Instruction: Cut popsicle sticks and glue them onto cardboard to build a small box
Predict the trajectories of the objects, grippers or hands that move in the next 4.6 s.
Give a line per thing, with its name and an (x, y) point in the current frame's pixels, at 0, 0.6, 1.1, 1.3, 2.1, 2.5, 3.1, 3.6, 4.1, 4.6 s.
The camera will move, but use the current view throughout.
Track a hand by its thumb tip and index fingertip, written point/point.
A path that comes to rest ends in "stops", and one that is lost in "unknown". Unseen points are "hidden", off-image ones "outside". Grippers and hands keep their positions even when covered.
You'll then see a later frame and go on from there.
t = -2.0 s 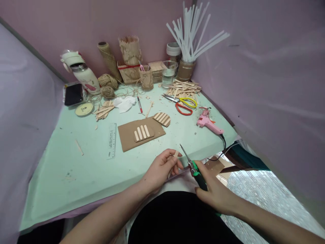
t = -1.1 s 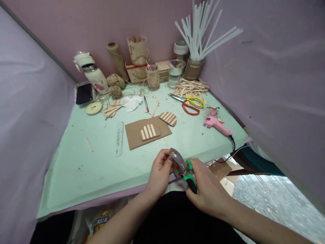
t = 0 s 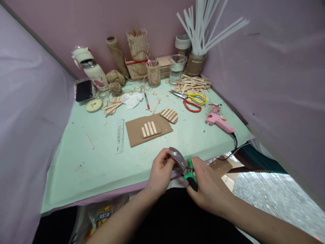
green-handled pruning shears: (188, 171) (189, 171) (191, 173) (193, 169) (191, 172) (192, 174) (194, 169) (191, 172) stops
left hand: (178, 154)/(177, 156) (180, 155)/(178, 156) (180, 155)/(179, 157) (182, 153)/(180, 155) (182, 156)/(181, 158) (182, 159)/(183, 160) (182, 153)/(181, 154) (181, 155)/(180, 157) stops
right hand: (191, 181)/(188, 173) (193, 182)/(190, 174) (194, 184)/(193, 176) (198, 187)/(186, 172) (195, 185)/(190, 175) (196, 188)/(193, 178) (198, 187)/(189, 171) (195, 186)/(189, 173) (196, 185)/(192, 175) (197, 185)/(192, 174)

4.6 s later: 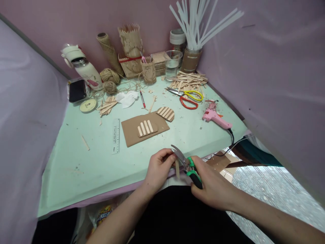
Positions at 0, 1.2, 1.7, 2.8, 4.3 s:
green-handled pruning shears: (190, 169) (194, 164) (194, 161) (185, 134) (186, 131)
wooden popsicle stick: (177, 167) (177, 167) (170, 152) (148, 139) (155, 132)
left hand: (178, 155)/(177, 156) (179, 154)/(178, 155) (171, 147)/(169, 157) (147, 128)/(144, 124) (151, 137)/(153, 126)
right hand: (194, 182)/(189, 171) (198, 180)/(189, 166) (197, 175)/(186, 158) (183, 138)/(191, 123) (158, 138)/(157, 138)

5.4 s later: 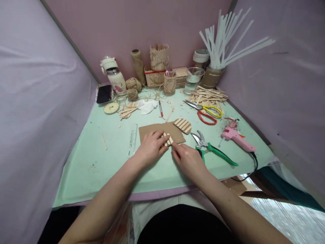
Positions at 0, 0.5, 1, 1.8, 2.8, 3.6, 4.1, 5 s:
wooden popsicle stick: (172, 141) (171, 140) (172, 141) (172, 140) (172, 141) (172, 141) (172, 141) (178, 157)
left hand: (167, 146)/(170, 137) (168, 146)/(170, 137) (169, 145)/(171, 137) (168, 146)/(170, 137) (168, 146)/(171, 137) (168, 146)/(171, 137) (168, 145)/(171, 137) (172, 160)/(175, 151)
right hand: (174, 150)/(172, 145) (175, 150)/(172, 146) (171, 145)/(169, 139) (173, 144)/(168, 138) (175, 149)/(172, 145) (172, 144)/(176, 145) (173, 145)/(176, 146) (184, 156)/(185, 159)

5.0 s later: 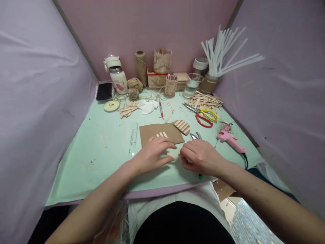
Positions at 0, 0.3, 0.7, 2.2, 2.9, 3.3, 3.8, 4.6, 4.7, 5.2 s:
green-handled pruning shears: (200, 141) (200, 141) (200, 141) (208, 160) (192, 172) (192, 171) (213, 179) (219, 155) (220, 152) (202, 151)
wooden popsicle stick: (179, 155) (179, 159) (178, 163) (168, 146) (180, 153) (181, 153) (202, 160) (192, 146) (189, 147) (178, 144)
left hand: (173, 158)/(177, 150) (178, 165)/(180, 160) (178, 167)/(183, 162) (164, 150)/(166, 148) (177, 154)/(180, 152) (178, 155)/(182, 153) (200, 162)/(201, 162) (196, 146)/(197, 143) (194, 147)/(195, 143) (184, 141)/(180, 143)
right hand: (185, 154)/(185, 158) (186, 159)/(187, 162) (186, 160)/(186, 163) (219, 182)/(202, 162) (201, 196)/(186, 168) (201, 193)/(188, 167) (218, 198)/(206, 184) unknown

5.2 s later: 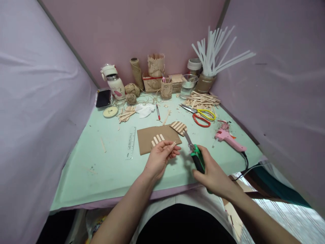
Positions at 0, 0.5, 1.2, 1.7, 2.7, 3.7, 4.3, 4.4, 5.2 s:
green-handled pruning shears: (195, 152) (186, 167) (189, 171) (196, 172) (195, 175) (199, 174) (200, 177) (200, 177) (206, 173)
wooden popsicle stick: (172, 146) (169, 151) (174, 153) (181, 155) (182, 157) (181, 158) (183, 160) stops
left hand: (177, 143)/(174, 145) (178, 151)/(172, 149) (182, 154)/(178, 154) (187, 156)/(183, 155) (188, 158)/(185, 158) stops
right hand: (194, 167)/(192, 146) (187, 182)/(183, 159) (190, 185)/(186, 168) (201, 190)/(192, 169) (200, 192)/(194, 173) (209, 194)/(197, 176) (209, 198)/(200, 181) (209, 197)/(200, 181) (217, 193)/(204, 175)

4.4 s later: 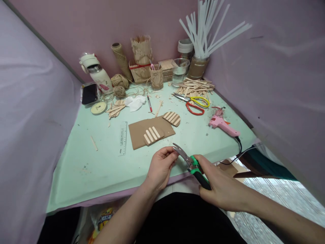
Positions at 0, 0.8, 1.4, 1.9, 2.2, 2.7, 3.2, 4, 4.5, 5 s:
green-handled pruning shears: (193, 166) (200, 162) (197, 166) (200, 168) (199, 162) (200, 161) (198, 168) (201, 170) (197, 137) (197, 137)
wooden popsicle stick: (175, 152) (178, 151) (171, 153) (175, 156) (175, 152) (175, 151) (173, 155) (174, 156) (164, 145) (158, 134)
left hand: (181, 152)/(178, 151) (181, 150)/(179, 149) (177, 152)/(172, 147) (181, 154)/(174, 149) (178, 150)/(173, 147) (177, 149)/(171, 145) (176, 156)/(172, 145) (179, 156)/(174, 146) (166, 144)/(164, 139) (160, 131)/(161, 124)
right hand: (202, 185)/(194, 170) (210, 180)/(197, 164) (208, 184)/(196, 168) (209, 184)/(200, 173) (209, 181)/(197, 165) (210, 178)/(196, 169) (208, 183)/(196, 169) (209, 181)/(201, 171) (193, 145)/(200, 128) (172, 140)/(172, 128)

